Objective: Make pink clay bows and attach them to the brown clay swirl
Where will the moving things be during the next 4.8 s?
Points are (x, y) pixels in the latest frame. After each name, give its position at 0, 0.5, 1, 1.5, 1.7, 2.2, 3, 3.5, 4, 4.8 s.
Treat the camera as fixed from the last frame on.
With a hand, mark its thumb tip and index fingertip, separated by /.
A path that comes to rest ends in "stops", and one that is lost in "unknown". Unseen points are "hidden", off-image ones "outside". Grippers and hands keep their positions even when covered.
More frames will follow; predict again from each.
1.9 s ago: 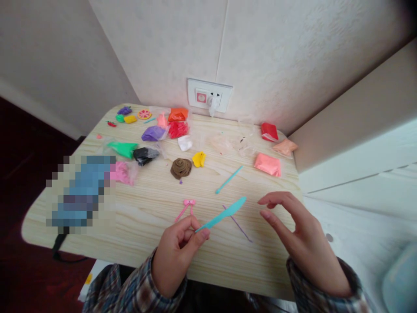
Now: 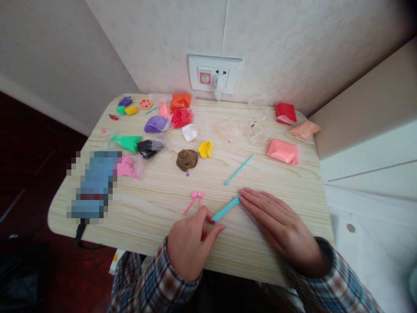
teal plastic clay knife: (231, 205) (232, 204) (233, 202) (232, 204) (232, 204) (234, 202) (238, 201) (237, 203) (236, 194) (236, 197)
left hand: (218, 224)/(213, 226) (189, 205)/(189, 204) (189, 205)/(190, 203) (189, 205)/(191, 202) (188, 205)/(191, 202) (235, 241)/(246, 229) (227, 225)/(236, 213) (223, 210)/(224, 211) (224, 202)/(224, 201) (229, 205)/(225, 202)
right hand: (259, 217)/(241, 200) (266, 218)/(242, 198) (267, 219)/(242, 198) (268, 217)/(242, 199) (268, 217)/(242, 199) (267, 216)/(242, 200) (267, 217)/(244, 199) (266, 213)/(246, 196) (266, 213)/(248, 192) (263, 216)/(241, 196)

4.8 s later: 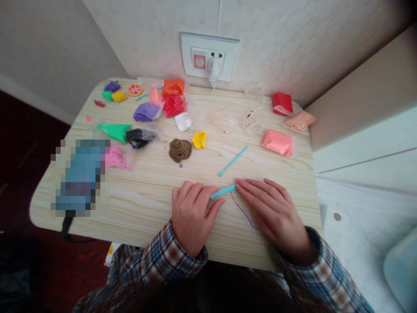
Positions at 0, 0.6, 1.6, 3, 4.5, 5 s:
left hand: (223, 197)/(218, 193) (218, 196)/(219, 198) (224, 203)/(226, 199) (224, 201)/(223, 197) (218, 195)/(216, 189) (217, 194)/(218, 192)

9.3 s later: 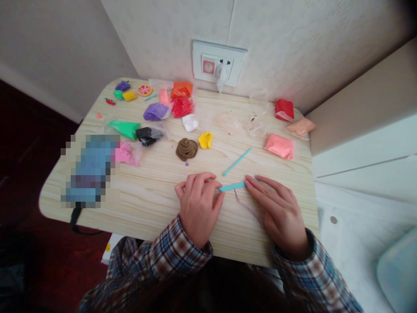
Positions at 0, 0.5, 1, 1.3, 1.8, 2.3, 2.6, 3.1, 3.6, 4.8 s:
teal plastic clay knife: (238, 185) (238, 190) (241, 194) (242, 195) (244, 196) (248, 202) (249, 205) (249, 207) (252, 205) (251, 209)
thin purple clay strand: (245, 206) (244, 210) (245, 210) (243, 209) (242, 210) (242, 212) (242, 212) (244, 212) (245, 211) (246, 216)
left hand: (221, 191)/(222, 187) (226, 195)/(226, 194) (228, 201)/(228, 198) (227, 201)/(227, 201) (229, 204)/(228, 201) (231, 205)/(231, 207) (232, 210)/(232, 211) (233, 211)/(234, 212) (234, 212)/(233, 209) (238, 210)/(238, 198)
right hand: (265, 205)/(243, 182) (268, 209)/(245, 187) (271, 214)/(248, 191) (272, 215)/(249, 192) (273, 216)/(251, 193) (277, 221)/(256, 198) (278, 225)/(255, 202) (275, 226)/(254, 207) (277, 226)/(254, 207) (279, 229)/(255, 209)

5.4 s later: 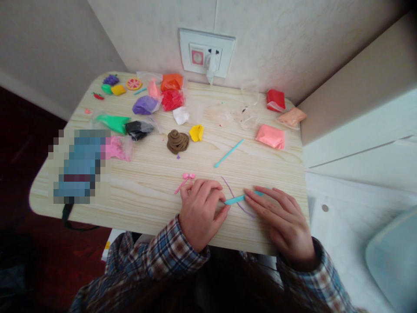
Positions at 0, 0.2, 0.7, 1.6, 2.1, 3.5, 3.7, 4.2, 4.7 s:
teal plastic clay knife: (244, 197) (244, 196) (239, 187) (242, 185) (234, 189) (236, 188) (236, 189) (231, 185) (235, 184)
left hand: (227, 203)/(225, 204) (227, 202)/(226, 202) (222, 194)/(222, 191) (222, 195)/(222, 191) (222, 194)/(221, 191) (224, 195)/(221, 193) (224, 195)/(223, 195) (219, 190)/(219, 188) (220, 190)/(219, 185)
right hand: (268, 217)/(246, 199) (269, 216)/(246, 197) (262, 206)/(239, 186) (267, 205)/(243, 185) (258, 208)/(233, 189) (260, 208)/(236, 188) (262, 209)/(237, 188) (256, 206)/(231, 185) (258, 203)/(235, 183)

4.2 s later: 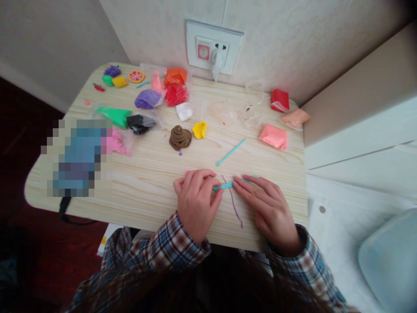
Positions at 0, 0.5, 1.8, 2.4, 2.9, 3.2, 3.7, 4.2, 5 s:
teal plastic clay knife: (233, 183) (237, 182) (245, 179) (252, 178) (269, 173) (271, 171) (271, 172) (265, 174) (265, 175)
thin purple clay strand: (233, 202) (239, 197) (245, 194) (252, 193) (252, 193) (252, 193) (252, 193) (252, 193) (244, 191)
left hand: (221, 188)/(221, 186) (222, 188)/(221, 183) (226, 191)/(225, 184) (235, 200)/(236, 197) (221, 173)/(235, 170) (229, 174)/(233, 173) (228, 171)/(232, 173) (181, 205)/(187, 205) (221, 170)/(222, 171)
right hand: (257, 205)/(234, 183) (259, 203)/(237, 181) (273, 194)/(254, 175) (255, 180)/(254, 175) (272, 173)/(272, 175) (273, 172)/(274, 175) (275, 172)/(274, 175) (272, 177)/(270, 179) (270, 177)/(269, 178)

